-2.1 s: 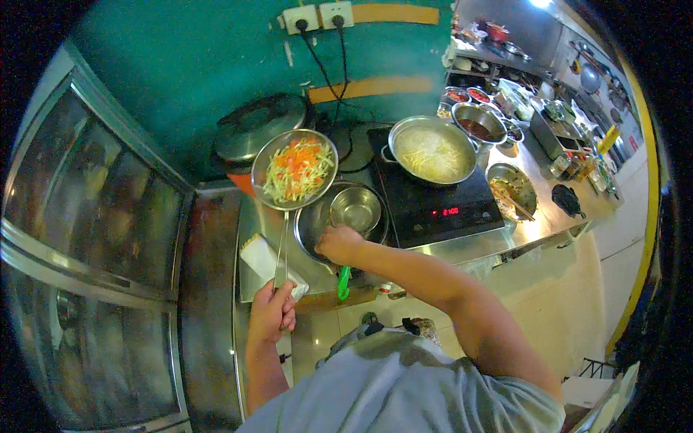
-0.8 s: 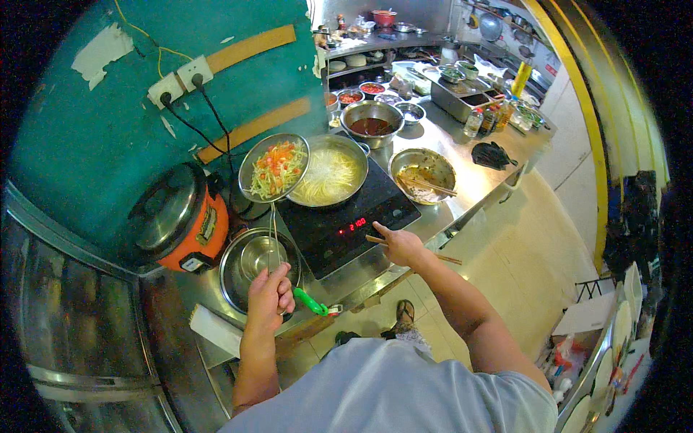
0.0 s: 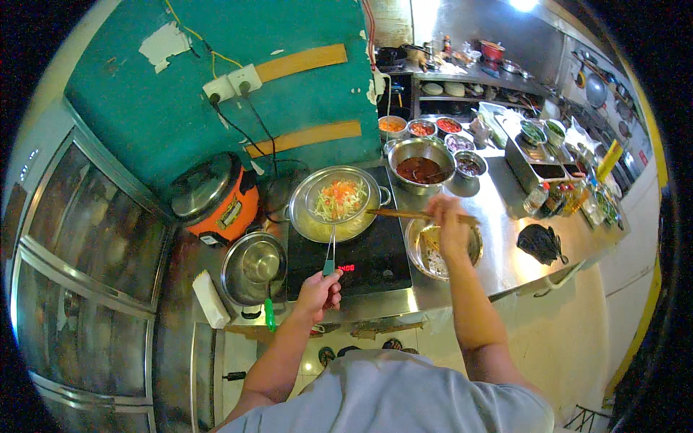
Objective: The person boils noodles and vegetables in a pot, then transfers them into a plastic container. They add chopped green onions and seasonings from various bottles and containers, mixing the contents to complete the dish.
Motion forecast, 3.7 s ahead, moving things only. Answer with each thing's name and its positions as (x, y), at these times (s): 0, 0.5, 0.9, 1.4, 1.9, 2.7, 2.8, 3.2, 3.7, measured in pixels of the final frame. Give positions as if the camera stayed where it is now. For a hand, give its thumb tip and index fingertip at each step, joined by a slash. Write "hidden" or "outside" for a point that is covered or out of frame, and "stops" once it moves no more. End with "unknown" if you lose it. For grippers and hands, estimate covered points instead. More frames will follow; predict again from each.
long wooden chopsticks: (420, 215) (360, 190) (359, 184) (369, 180) (350, 189) (362, 179) (357, 179) (369, 182) (360, 177)
right hand: (452, 196)/(436, 214) (355, 172)/(362, 189) (352, 171)/(357, 181) (365, 160)/(367, 174) (347, 173)/(351, 185) (359, 162)/(362, 177) (356, 161)/(361, 176) (365, 164)/(369, 180) (355, 165)/(362, 179)

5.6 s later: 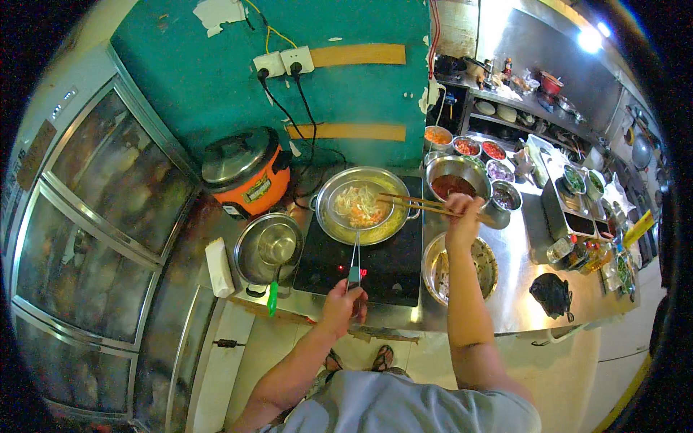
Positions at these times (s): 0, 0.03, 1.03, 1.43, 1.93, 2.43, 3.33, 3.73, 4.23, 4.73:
long wooden chopsticks: (431, 206) (436, 211) (304, 260) (261, 275) hidden hidden hidden hidden hidden hidden
left hand: (359, 289)/(359, 287) (359, 289)/(359, 286) (283, 431)/(286, 429) (316, 397)/(323, 397) outside (442, 381)/(441, 377) (443, 374)/(443, 367) (444, 373)/(444, 366) (448, 371)/(447, 364) (467, 360)/(466, 358)
right hand: (476, 197)/(457, 212) (480, 207)/(462, 219) (245, 315)/(239, 297) (377, 418)/(378, 415) outside (518, 311)/(521, 307) (529, 309)/(525, 306) (528, 314)/(525, 309) (532, 319)/(528, 314) (507, 351)/(529, 356)

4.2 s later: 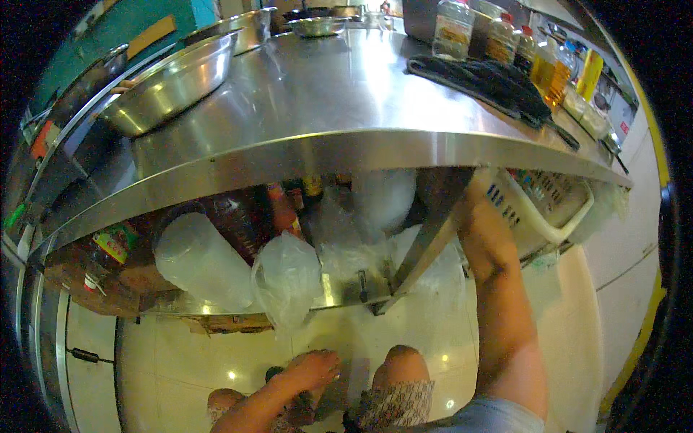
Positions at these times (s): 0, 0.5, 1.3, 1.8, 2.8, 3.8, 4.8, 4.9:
deep clear plastic container: hidden (482, 278) (370, 342) (362, 338) (362, 334) (363, 330) stops
left hand: (338, 370)/(335, 357) (363, 343)/(366, 339) (346, 344)/(356, 340) (340, 338)/(349, 336) (337, 335)/(347, 331) (339, 335)/(350, 329) (342, 332)/(351, 326) (344, 332)/(352, 327)
right hand: (471, 190)/(456, 187) (448, 301)/(505, 296) (432, 263)/(430, 253) (459, 258)/(461, 258) (467, 231)/(473, 230) (453, 248)/(455, 249) (461, 222)/(466, 214) (458, 225)/(463, 219)

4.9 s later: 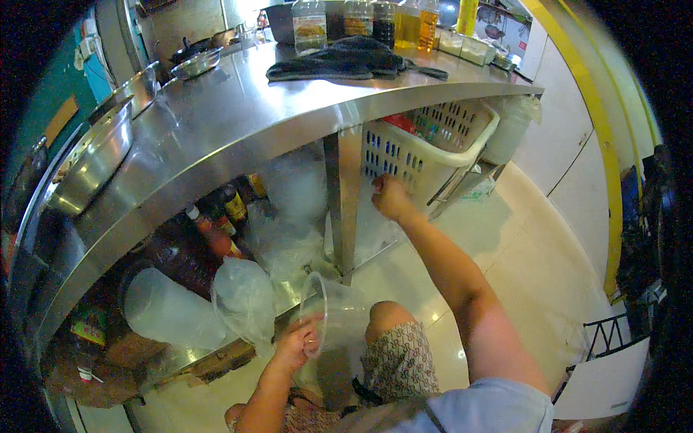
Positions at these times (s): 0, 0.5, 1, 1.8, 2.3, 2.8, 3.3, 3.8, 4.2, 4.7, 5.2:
deep clear plastic container: (334, 315) (382, 319) (344, 358) (298, 361) (292, 362) (244, 328) (246, 259) (262, 257) (258, 260) (240, 260) (238, 252)
clear round plastic lid: hidden (387, 215) (478, 65) hidden hidden hidden hidden hidden hidden hidden hidden
clear plastic bag of trays: (284, 242) (284, 242) (284, 242) (273, 244) (279, 244) (271, 232) (284, 255) (284, 261) (280, 259) (275, 257) (274, 251)
left hand: (313, 325)/(319, 318) (366, 288)/(376, 283) (335, 330)/(342, 333) (271, 329)/(289, 329) (271, 331)/(289, 332) (243, 316)/(261, 301) (261, 280)/(269, 264) (260, 281)/(269, 264) (262, 279)/(271, 265) (252, 280)/(270, 262) (251, 270)/(270, 254)
right hand: (375, 191)/(379, 184) (415, 229)/(419, 225) (505, 90)/(498, 93) (283, 238)/(280, 233) (284, 239)/(281, 234) (286, 236)/(282, 225) (290, 272)/(276, 254) (291, 269)/(281, 258) (285, 274)/(273, 261) (277, 280)/(273, 269) (278, 274)/(272, 262)

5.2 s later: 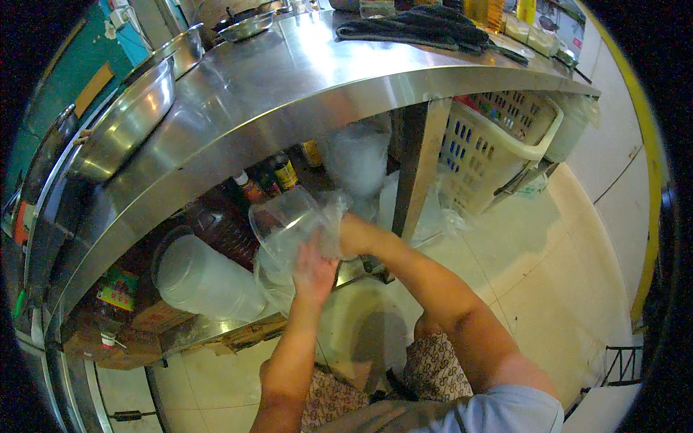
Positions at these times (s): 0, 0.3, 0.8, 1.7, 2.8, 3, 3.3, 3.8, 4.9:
deep clear plastic container: (287, 223) (280, 202) (288, 213) (304, 212) (300, 213) (298, 214) (303, 205) (298, 207) (262, 241)
clear plastic bag of trays: (328, 225) (325, 209) (329, 216) (341, 215) (344, 218) (343, 219) (339, 219) (336, 228) (349, 231)
left hand: (300, 243)/(322, 228) (296, 224)/(312, 209) (307, 234)/(318, 227) (316, 233)/(333, 222) (318, 235)/(335, 226) (315, 236)/(333, 225) (312, 235)/(328, 222) (304, 242)/(321, 230) (359, 257)/(351, 241)
right hand: (329, 250)/(323, 236) (333, 230)/(328, 221) (326, 234)/(324, 226) (354, 218)/(355, 210) (351, 222)/(350, 215) (354, 227)/(354, 221) (349, 225)/(350, 216) (351, 232)/(348, 212) (359, 258)/(362, 247)

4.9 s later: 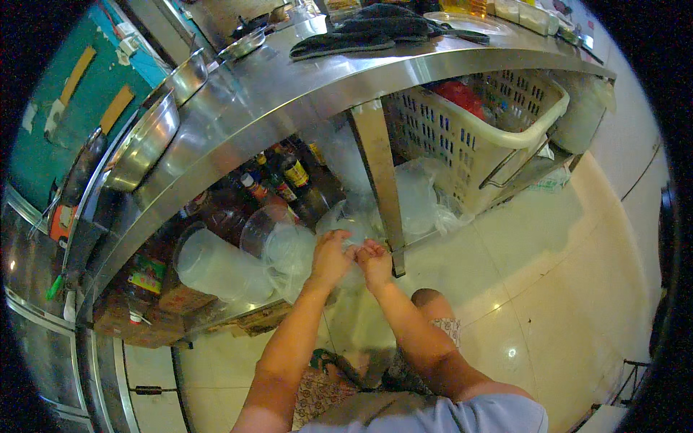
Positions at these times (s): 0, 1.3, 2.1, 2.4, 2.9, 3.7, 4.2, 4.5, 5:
deep clear plastic container: (271, 234) (271, 234) (271, 234) (271, 234) (337, 247) (629, 299) (538, 5) (511, 4) (511, 4)
shallow clear plastic insert tray: hidden (334, 226) (293, 325) (269, 328) (243, 288) outside outside outside outside
clear plastic bag of trays: (349, 225) (344, 230) (330, 218) (331, 211) hidden hidden hidden hidden hidden
left hand: (355, 249)/(348, 234) (315, 228)/(307, 211) (291, 333)/(288, 322) (274, 342)/(268, 331) (256, 293)/(264, 287) (354, 91)/(357, 110) (440, 69)/(439, 84) (294, 316)/(299, 326) outside
right hand: (359, 251)/(364, 240) (356, 243)/(354, 242) (345, 241)/(349, 227) (342, 246)/(355, 233) (357, 302)/(353, 280) (600, 345)/(586, 364) (561, 66)/(561, 79) (556, 79)/(555, 88) (123, 269)/(141, 260)

